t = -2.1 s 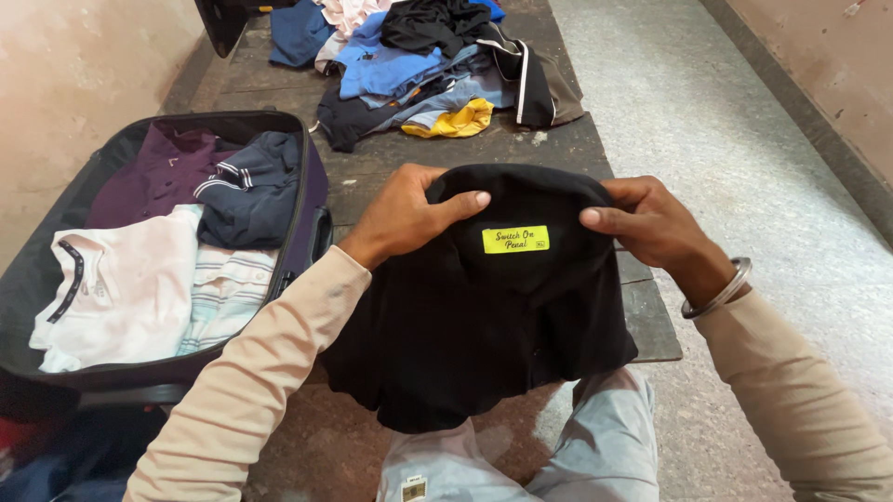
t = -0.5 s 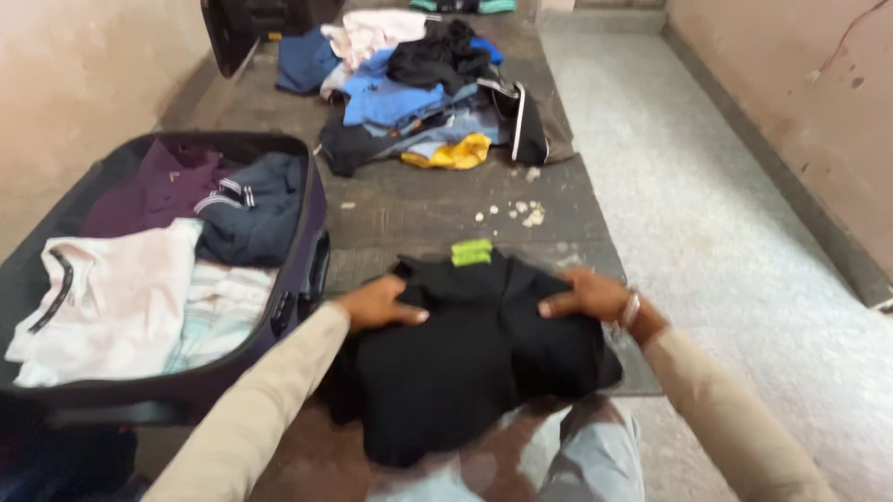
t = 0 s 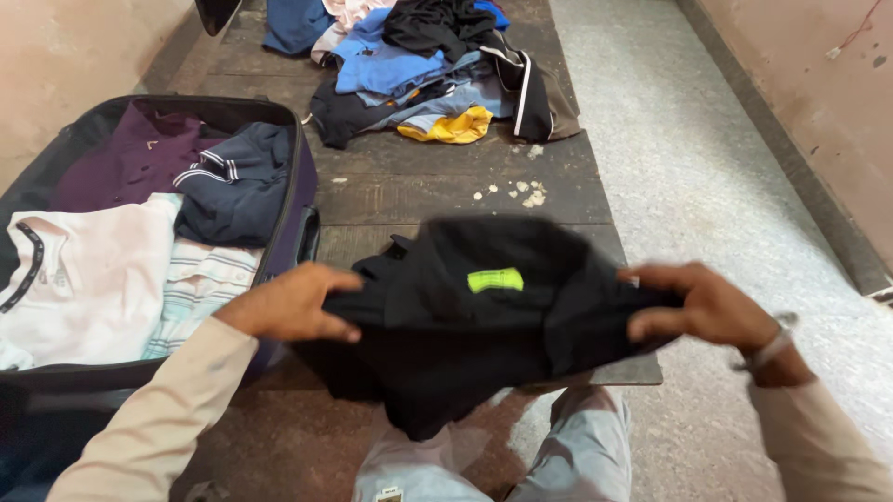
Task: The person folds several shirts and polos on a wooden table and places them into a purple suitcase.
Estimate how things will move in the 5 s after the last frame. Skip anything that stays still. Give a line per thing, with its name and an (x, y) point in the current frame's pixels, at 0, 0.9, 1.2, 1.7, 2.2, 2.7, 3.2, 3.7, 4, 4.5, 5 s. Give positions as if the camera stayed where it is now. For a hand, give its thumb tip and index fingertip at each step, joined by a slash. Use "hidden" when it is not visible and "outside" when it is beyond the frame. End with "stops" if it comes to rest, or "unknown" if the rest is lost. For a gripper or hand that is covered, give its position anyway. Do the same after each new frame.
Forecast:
black long-sleeved shirt: (467, 335) (620, 104) (562, 220) (502, 279) (490, 291) (459, 286) (471, 262) (442, 210) (462, 223) (491, 242) (471, 238)
left hand: (360, 340)/(369, 301) (393, 115)/(386, 105) (353, 193)/(350, 183) (393, 285)/(374, 259) (354, 350)/(313, 324) (370, 252)/(364, 226) (362, 188)/(354, 180) (418, 242)/(410, 224) (476, 307)/(478, 270) (388, 352)/(390, 342) (371, 348)/(373, 338)

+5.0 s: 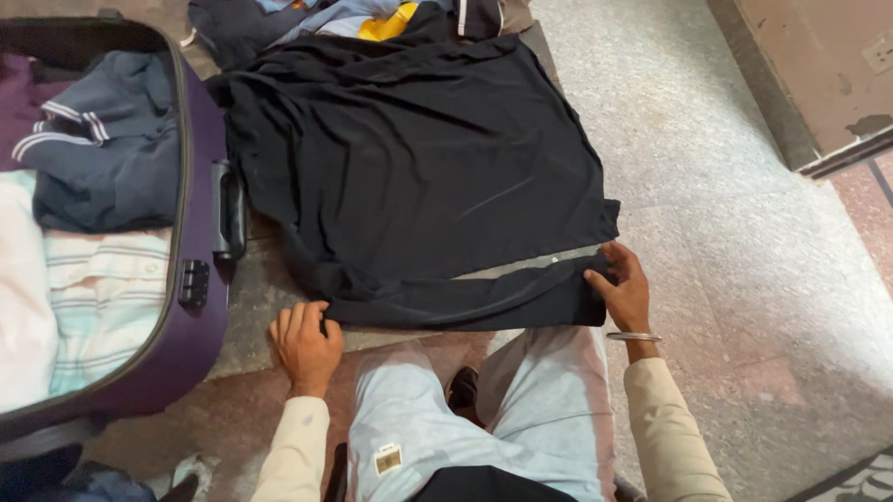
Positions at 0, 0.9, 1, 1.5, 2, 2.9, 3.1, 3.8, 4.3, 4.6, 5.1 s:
black long-sleeved shirt: (426, 174) (398, 178) (394, 175) (401, 181) (401, 170) (455, 178) (463, 167) (454, 160) (449, 171) (443, 164) (437, 172)
left hand: (325, 316)/(325, 306) (316, 310)/(312, 308) (314, 314)/(310, 312) (313, 316)/(308, 315) (307, 306)/(302, 307) (327, 317)/(321, 312) (395, 286)/(384, 275) (490, 293)/(484, 273) (490, 341)/(472, 277) (475, 325)/(470, 270) (492, 298)/(510, 282)
right hand: (584, 274)/(606, 244) (591, 254)/(599, 253) (590, 253)/(597, 252) (587, 254)/(594, 250) (591, 253)/(592, 252) (600, 247)/(605, 239) (569, 245)/(574, 239) (572, 286)/(563, 279) (551, 300)/(554, 298) (544, 305)/(547, 304) (570, 277)/(546, 282)

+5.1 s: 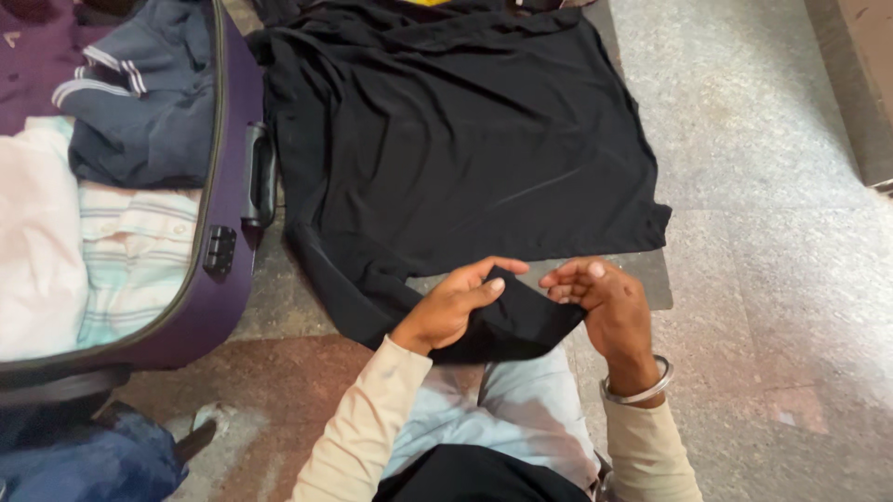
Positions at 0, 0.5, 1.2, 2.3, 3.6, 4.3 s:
black long-sleeved shirt: (460, 146) (452, 159) (467, 153) (441, 177) (464, 147) (470, 142)
left hand: (505, 284)/(527, 269) (529, 299)/(523, 243) (338, 441)/(295, 349) (320, 272)/(316, 259) (404, 289)/(425, 243) (396, 261)/(423, 234)
right hand: (592, 269)/(566, 272) (517, 329)/(518, 274) (269, 481)/(282, 454) (736, 10)/outside (645, 252)/(631, 214) (652, 251)/(643, 222)

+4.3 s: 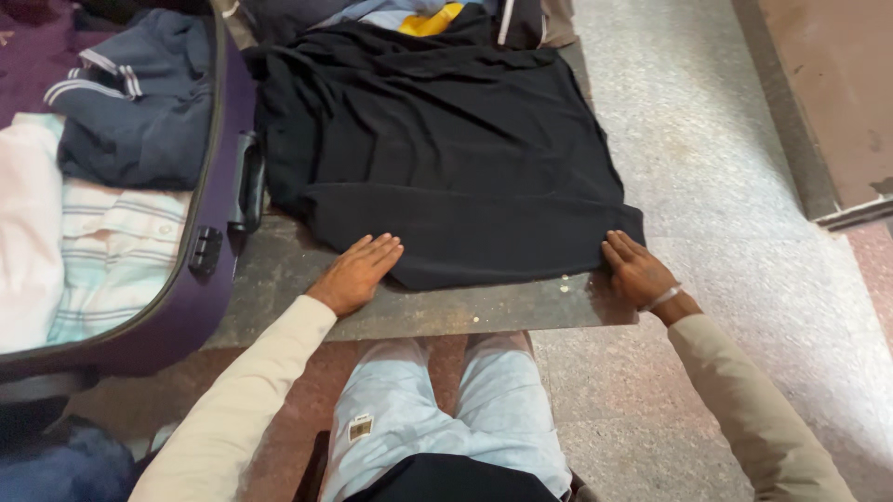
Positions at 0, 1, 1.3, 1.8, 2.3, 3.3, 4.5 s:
black long-sleeved shirt: (446, 160) (445, 221) (439, 187) (429, 185) (432, 188) (427, 185) (437, 200)
left hand: (372, 272)/(399, 246) (370, 352)/(390, 328) (364, 224)/(371, 215) (370, 215)/(360, 194) (401, 228)/(388, 220) (402, 217)/(384, 225) (454, 264)/(448, 221)
right hand: (617, 268)/(607, 240) (645, 320)/(639, 309) (624, 233)/(619, 215) (611, 225)/(618, 192) (609, 227)/(607, 218) (610, 234)/(610, 228) (521, 249)/(537, 214)

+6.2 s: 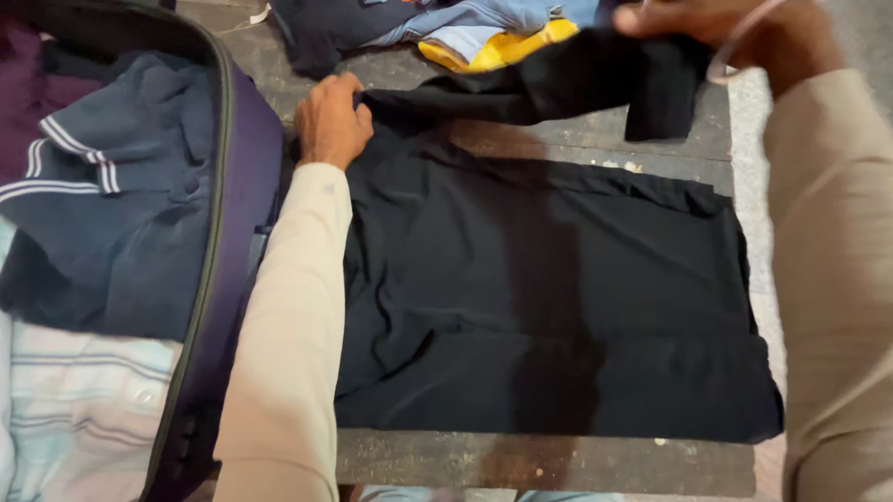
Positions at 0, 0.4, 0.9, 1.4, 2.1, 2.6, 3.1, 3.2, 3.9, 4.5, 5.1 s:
black long-sleeved shirt: (523, 293) (530, 296) (522, 295) (532, 296) (529, 293) (527, 288) (519, 331) (515, 334) (510, 329) (498, 319) (518, 321)
left hand: (370, 113)/(363, 93) (394, 241)/(404, 219) (423, 201)/(428, 175) (468, 159)/(475, 133) (461, 156)/(450, 122) (436, 159)/(425, 139) (403, 323)/(417, 316) (402, 339)/(417, 332) (452, 288)/(444, 252) (748, 342)/(726, 279) (753, 331)/(755, 288)
right hand: (638, 24)/(651, 11) (688, 186)/(723, 164) (706, 234)/(710, 219) (727, 199)/(755, 195) (713, 187)/(729, 148) (691, 201)/(693, 175) (719, 297)/(720, 275) (721, 302)/(717, 278) (690, 297)/(707, 260) (798, 333)/(726, 326) (807, 315)/(746, 296)

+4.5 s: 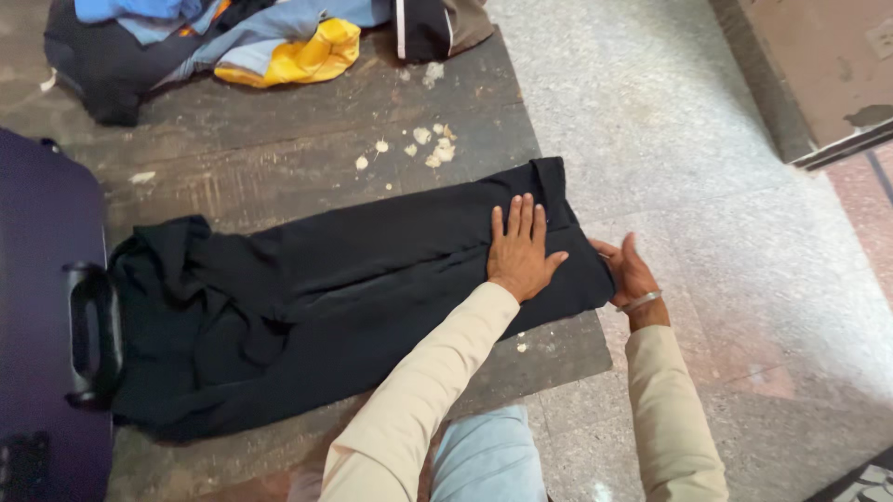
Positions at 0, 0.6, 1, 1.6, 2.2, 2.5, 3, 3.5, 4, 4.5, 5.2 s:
black long-sleeved shirt: (370, 300) (376, 293) (390, 289) (391, 291) (380, 298) (379, 300) (366, 299) (363, 303) (347, 294) (306, 302) (295, 307)
left hand: (569, 250)/(537, 202) (564, 239)/(549, 201) (369, 289)/(371, 258) (309, 287)/(304, 283) (293, 306)/(284, 303) (308, 338)/(302, 333) (529, 270)/(509, 226) (562, 253)/(543, 211) (521, 220)/(506, 196) (349, 262)/(408, 228) (373, 218)/(354, 192)
right hand: (623, 233)/(578, 247) (618, 215)/(575, 215) (567, 230)/(563, 197) (548, 227)/(537, 211) (554, 205)/(554, 205) (552, 236)/(548, 230) (525, 243)/(531, 206) (564, 203)/(560, 201) (525, 203)/(528, 187) (438, 232)/(436, 186) (355, 319)/(351, 273)

